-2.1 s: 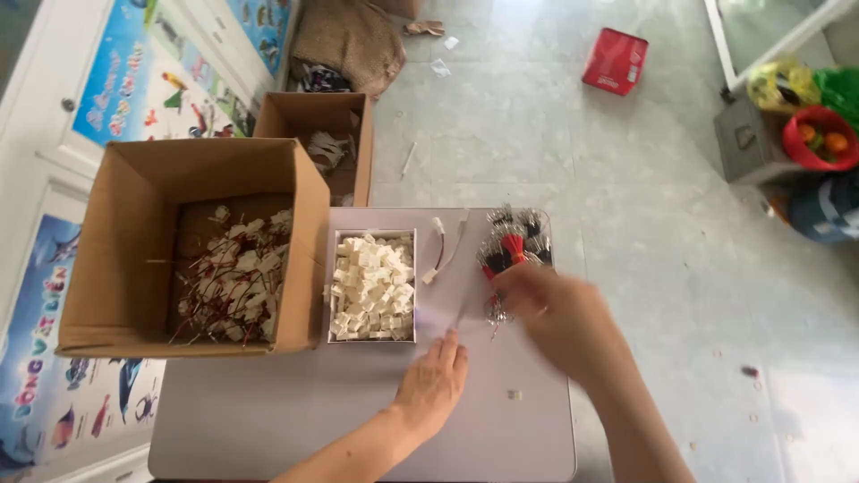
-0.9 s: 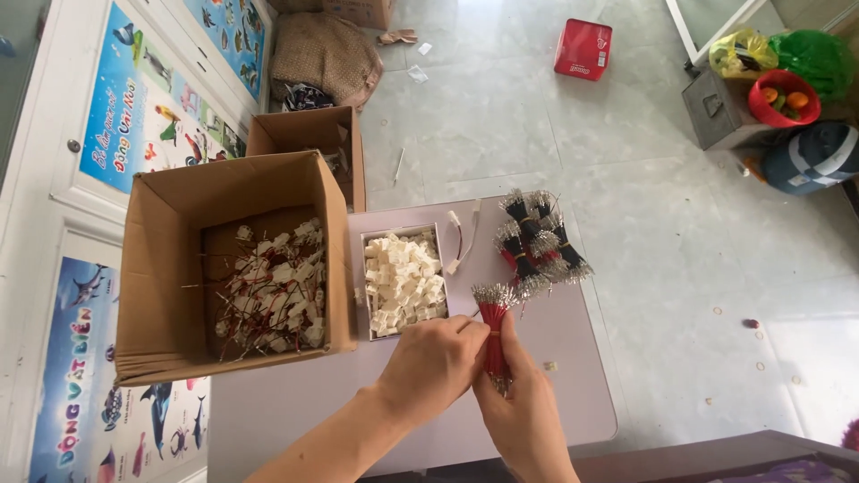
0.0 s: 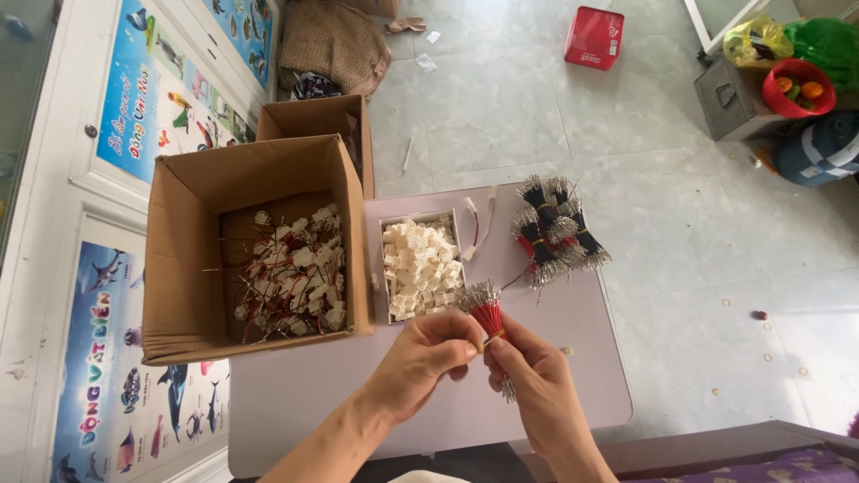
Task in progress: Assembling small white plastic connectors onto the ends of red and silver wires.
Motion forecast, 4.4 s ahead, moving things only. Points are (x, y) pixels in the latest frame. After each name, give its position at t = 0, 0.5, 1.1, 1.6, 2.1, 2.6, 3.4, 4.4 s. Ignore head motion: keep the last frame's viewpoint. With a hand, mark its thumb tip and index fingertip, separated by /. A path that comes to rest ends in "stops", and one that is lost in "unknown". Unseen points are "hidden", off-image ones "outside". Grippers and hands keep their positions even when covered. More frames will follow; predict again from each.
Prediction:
bundle of red wires with silver tips: (493, 331) (505, 329) (508, 340) (552, 312) (483, 355) (408, 369) (380, 357) (414, 359)
rubber band: (491, 338) (497, 341) (456, 329) (421, 439) hidden hidden hidden hidden
white plastic connector: hidden hidden hidden hidden hidden hidden (467, 265) (483, 365)
left hand: (474, 350)/(478, 354) (486, 350)/(478, 349) (442, 315)/(445, 326) (426, 365)/(427, 373) (395, 390)/(385, 356) (417, 348)/(451, 360) (408, 353)/(411, 373) (447, 372)/(442, 397)
right hand: (494, 341)/(478, 319) (513, 346)/(514, 321) (522, 367)/(491, 350) (550, 325)/(534, 309) (496, 372)/(466, 364) (426, 417)/(430, 342) (462, 279)/(470, 266) (500, 367)/(478, 355)

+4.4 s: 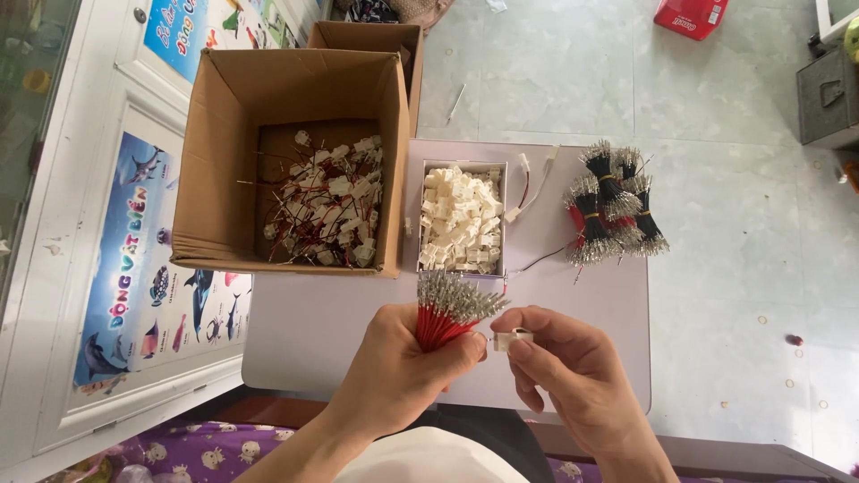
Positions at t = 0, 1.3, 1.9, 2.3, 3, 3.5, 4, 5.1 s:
bundle of red wires with silver tips: (442, 322) (427, 329) (419, 333) (418, 334) (414, 321) (390, 310) (413, 297) (418, 308)
white plastic connector: (509, 341) (480, 358) (473, 362) (470, 356) (474, 345) (483, 331) (493, 329) (495, 341)
left hand: (475, 341)/(465, 366) (459, 352)/(446, 373) (448, 357)/(442, 372) (443, 357)/(429, 372) (443, 332)/(440, 348) (426, 302)/(440, 309) (430, 280)/(445, 285) (448, 303)/(447, 316)
right hand: (528, 346)/(505, 329) (485, 363)/(462, 347) (479, 364)/(457, 351) (473, 363)/(452, 348) (481, 347)/(463, 334) (482, 336)/(466, 332) (504, 327)/(493, 317) (521, 325)/(511, 321)

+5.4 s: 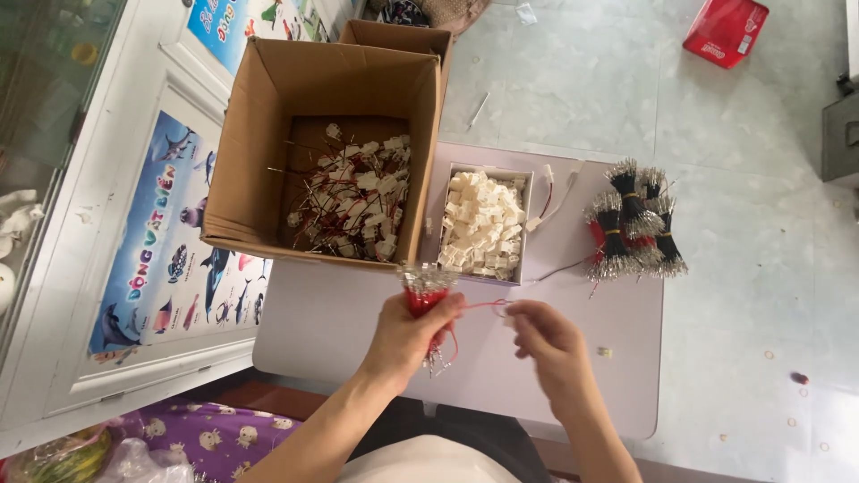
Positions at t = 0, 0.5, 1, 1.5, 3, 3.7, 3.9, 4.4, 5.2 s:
bundle of red wires with silver tips: (427, 305) (414, 302) (425, 296) (417, 292) (403, 288) (437, 288) (438, 286) (425, 287) (372, 287)
white plastic connector: (511, 319) hidden hidden hidden (516, 367) stops
white plastic connector: hidden hidden hidden hidden (524, 248) (513, 271) (510, 275) (480, 283) (489, 313)
left hand: (462, 304)/(458, 320) (446, 300)/(432, 325) (459, 307)/(455, 321) (451, 284)/(460, 294) (449, 297)/(447, 301) (475, 305)/(470, 314) (471, 306)/(465, 313) (462, 302)/(462, 304) (411, 281)/(413, 313)
right hand: (515, 331)/(504, 321) (505, 328)/(504, 302) (478, 338)/(467, 340) (499, 336)/(483, 342) (514, 249)/(517, 242) (537, 270)/(511, 256) (533, 277)/(510, 261) (500, 296)/(484, 272) (503, 312)/(495, 296)

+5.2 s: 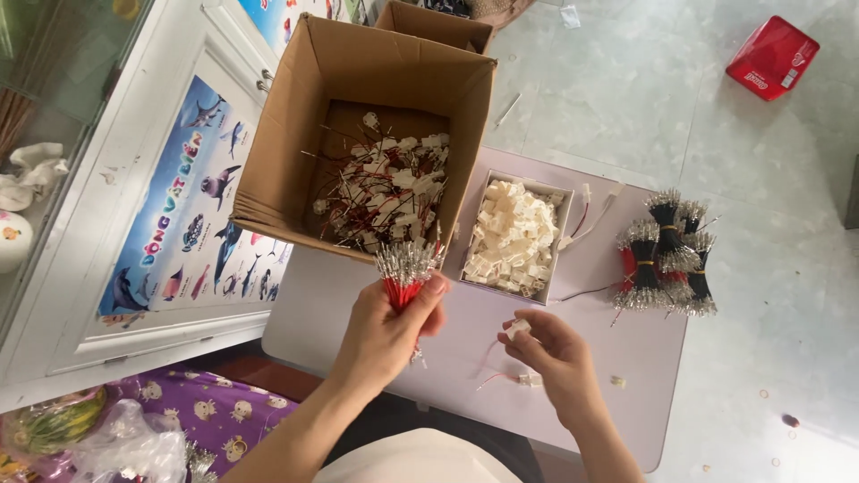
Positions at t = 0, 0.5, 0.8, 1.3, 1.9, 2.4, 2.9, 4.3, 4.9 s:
bundle of red wires with silver tips: (405, 287) (413, 290) (394, 299) (402, 316) (429, 324) (430, 305) (404, 286) (410, 283) (423, 282)
white plastic connector: (518, 327) (562, 344) stops
white plastic connector: hidden hidden (526, 239) (455, 305) (462, 314) (469, 323) (483, 327) (493, 333) (493, 333)
left hand: (448, 287)/(443, 318) (452, 297)/(446, 313) (430, 308)/(431, 322) (432, 323)/(427, 312) (435, 340)/(435, 308) (455, 321)/(453, 310) (445, 302)/(442, 309) (453, 296)/(451, 302) (459, 289)/(456, 293)
right hand: (528, 327)/(520, 308) (520, 236)/(515, 223) (522, 238)/(529, 230) (499, 289)/(481, 293) (484, 308)/(471, 312) (488, 304)/(472, 315) (492, 314)/(483, 327) (550, 223)/(556, 208) (517, 264)/(504, 243)

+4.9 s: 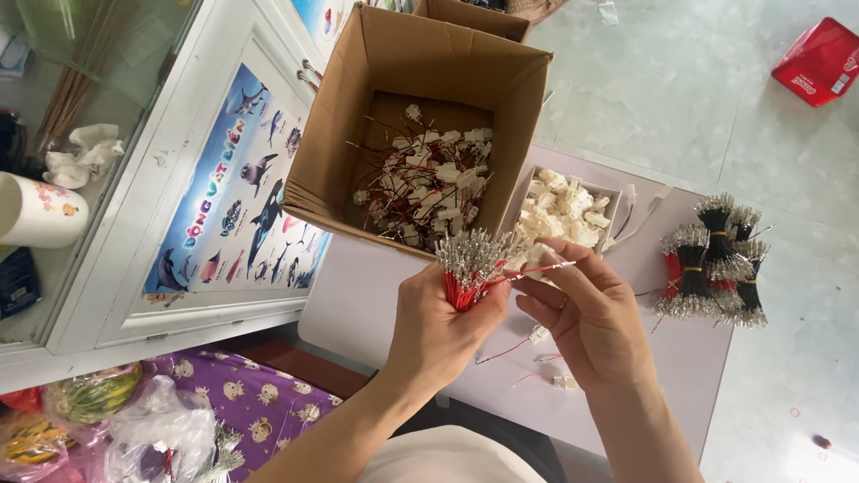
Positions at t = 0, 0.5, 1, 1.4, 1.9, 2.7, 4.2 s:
bundle of red wires with silver tips: (467, 279) (473, 282) (464, 288) (448, 286) (451, 288) (447, 286) (403, 284)
white plastic connector: (541, 256) (522, 276) (520, 281) (505, 279) (510, 284) hidden (510, 322)
left hand: (505, 288)/(501, 292) (493, 288)/(491, 277) (483, 299)/(481, 293) (474, 300)/(470, 295) (472, 303)/(471, 293) (467, 305)/(460, 304) (447, 292)/(453, 301)
right hand: (560, 264)/(545, 242) (548, 278)/(543, 275) (536, 289)/(531, 276) (529, 285)/(513, 276) (525, 289)/(511, 281) (505, 294)/(492, 295) (521, 308)/(505, 311)

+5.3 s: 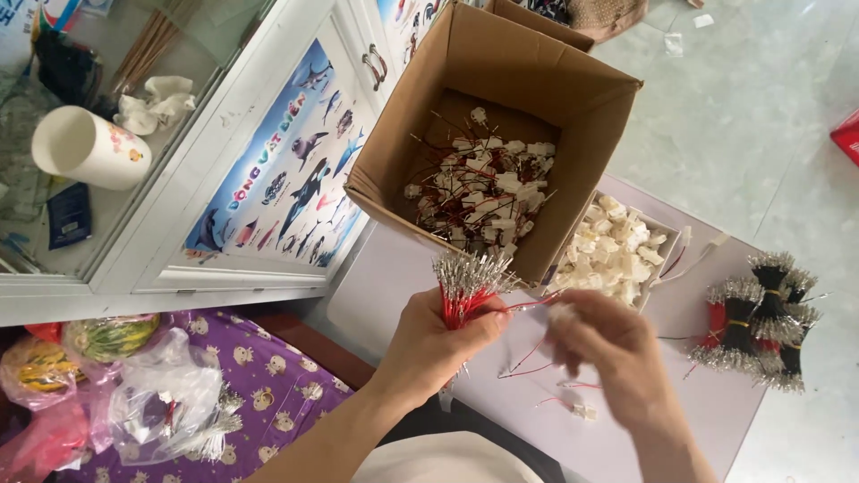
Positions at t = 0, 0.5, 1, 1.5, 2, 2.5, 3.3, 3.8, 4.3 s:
bundle of red wires with silver tips: (463, 298) (458, 303) (474, 326) (468, 307) (436, 273) (454, 280) (502, 332) (446, 267) (481, 291)
white plastic connector: (560, 315) (547, 338) (531, 343) (523, 343) (508, 344) (511, 363) hidden hidden hidden
left hand: (500, 315)/(500, 318) (499, 333)/(491, 336) (486, 345)/(492, 326) (492, 338)/(485, 339) (469, 272)/(483, 274) (483, 274)/(495, 278) (520, 346)/(504, 359) (493, 285)/(508, 291) (518, 313)/(517, 322)
right hand: (574, 313)/(568, 295) (565, 340)/(533, 322) (561, 339)/(530, 326) (547, 345)/(522, 335) (547, 352)/(526, 346) (505, 346)/(493, 339) (568, 324)/(553, 302) (588, 325)/(579, 324) (579, 320)/(550, 307)

